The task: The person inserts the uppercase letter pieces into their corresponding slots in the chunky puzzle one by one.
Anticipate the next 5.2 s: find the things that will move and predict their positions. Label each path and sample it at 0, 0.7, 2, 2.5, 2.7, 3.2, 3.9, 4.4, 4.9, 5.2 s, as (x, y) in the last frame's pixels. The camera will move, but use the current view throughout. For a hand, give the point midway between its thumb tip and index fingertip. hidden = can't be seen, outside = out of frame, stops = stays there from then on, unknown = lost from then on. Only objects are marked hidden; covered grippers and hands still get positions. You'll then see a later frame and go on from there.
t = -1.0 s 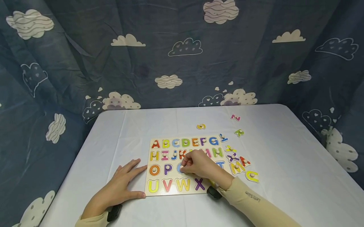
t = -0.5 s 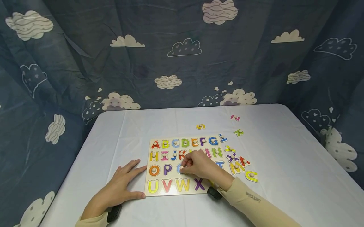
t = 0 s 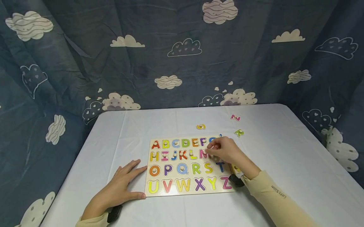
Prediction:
green letter R piece: (239, 133) (239, 133) (239, 132) (236, 133) (232, 136) (218, 150) (198, 166) stops
right hand: (212, 150) (246, 132) (246, 132) (242, 133) (237, 135) (223, 149) (205, 165) (201, 167) (202, 161) (208, 140)

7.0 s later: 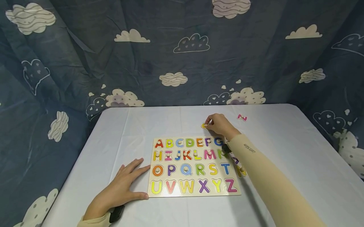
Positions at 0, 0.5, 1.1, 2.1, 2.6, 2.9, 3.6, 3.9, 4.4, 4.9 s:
yellow letter S piece: (205, 126) (212, 127) (219, 143) (213, 169) stops
right hand: (211, 126) (218, 128) (225, 144) (220, 170) (220, 168) (230, 149) (235, 138) (234, 139) (238, 138) (237, 138)

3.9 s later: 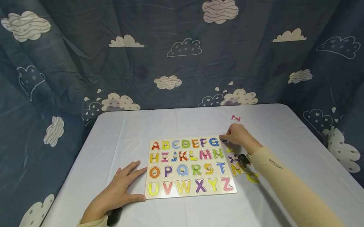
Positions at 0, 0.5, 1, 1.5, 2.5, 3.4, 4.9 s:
blue letter T piece: (224, 139) (226, 135) (227, 135) (228, 141) (221, 168) stops
right hand: (228, 138) (232, 137) (231, 138) (233, 142) (227, 168) (245, 166) (260, 175)

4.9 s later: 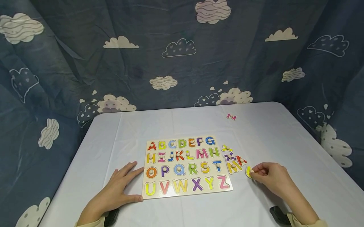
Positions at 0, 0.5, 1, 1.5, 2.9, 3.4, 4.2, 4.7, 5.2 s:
yellow letter U piece: (250, 172) (237, 167) (205, 169) (171, 180) (150, 188) stops
right hand: (256, 172) (243, 168) (211, 170) (179, 180) (157, 188) (181, 175) (238, 161) (247, 163) (250, 160)

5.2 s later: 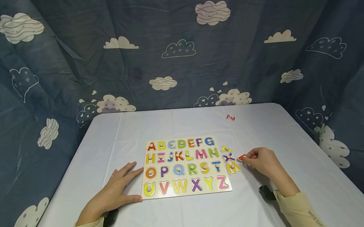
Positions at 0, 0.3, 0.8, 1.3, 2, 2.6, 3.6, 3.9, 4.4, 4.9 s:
red letter V piece: (243, 158) (245, 158) (241, 158) (214, 166) (170, 184) (163, 188) stops
right hand: (249, 160) (250, 159) (246, 158) (220, 164) (177, 183) (168, 187) (198, 167) (217, 164) (239, 168) (238, 168)

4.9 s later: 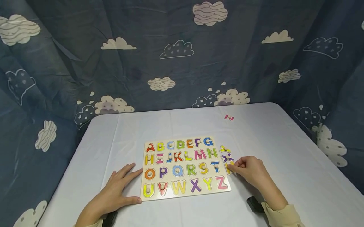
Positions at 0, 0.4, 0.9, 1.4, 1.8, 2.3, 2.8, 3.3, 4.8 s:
yellow-orange letter W piece: (231, 168) (236, 166) (238, 167) (237, 167) (220, 169) (194, 178) (179, 185) stops
right hand: (237, 168) (241, 168) (244, 169) (244, 169) (228, 170) (201, 179) (187, 185) (184, 186) (230, 157)

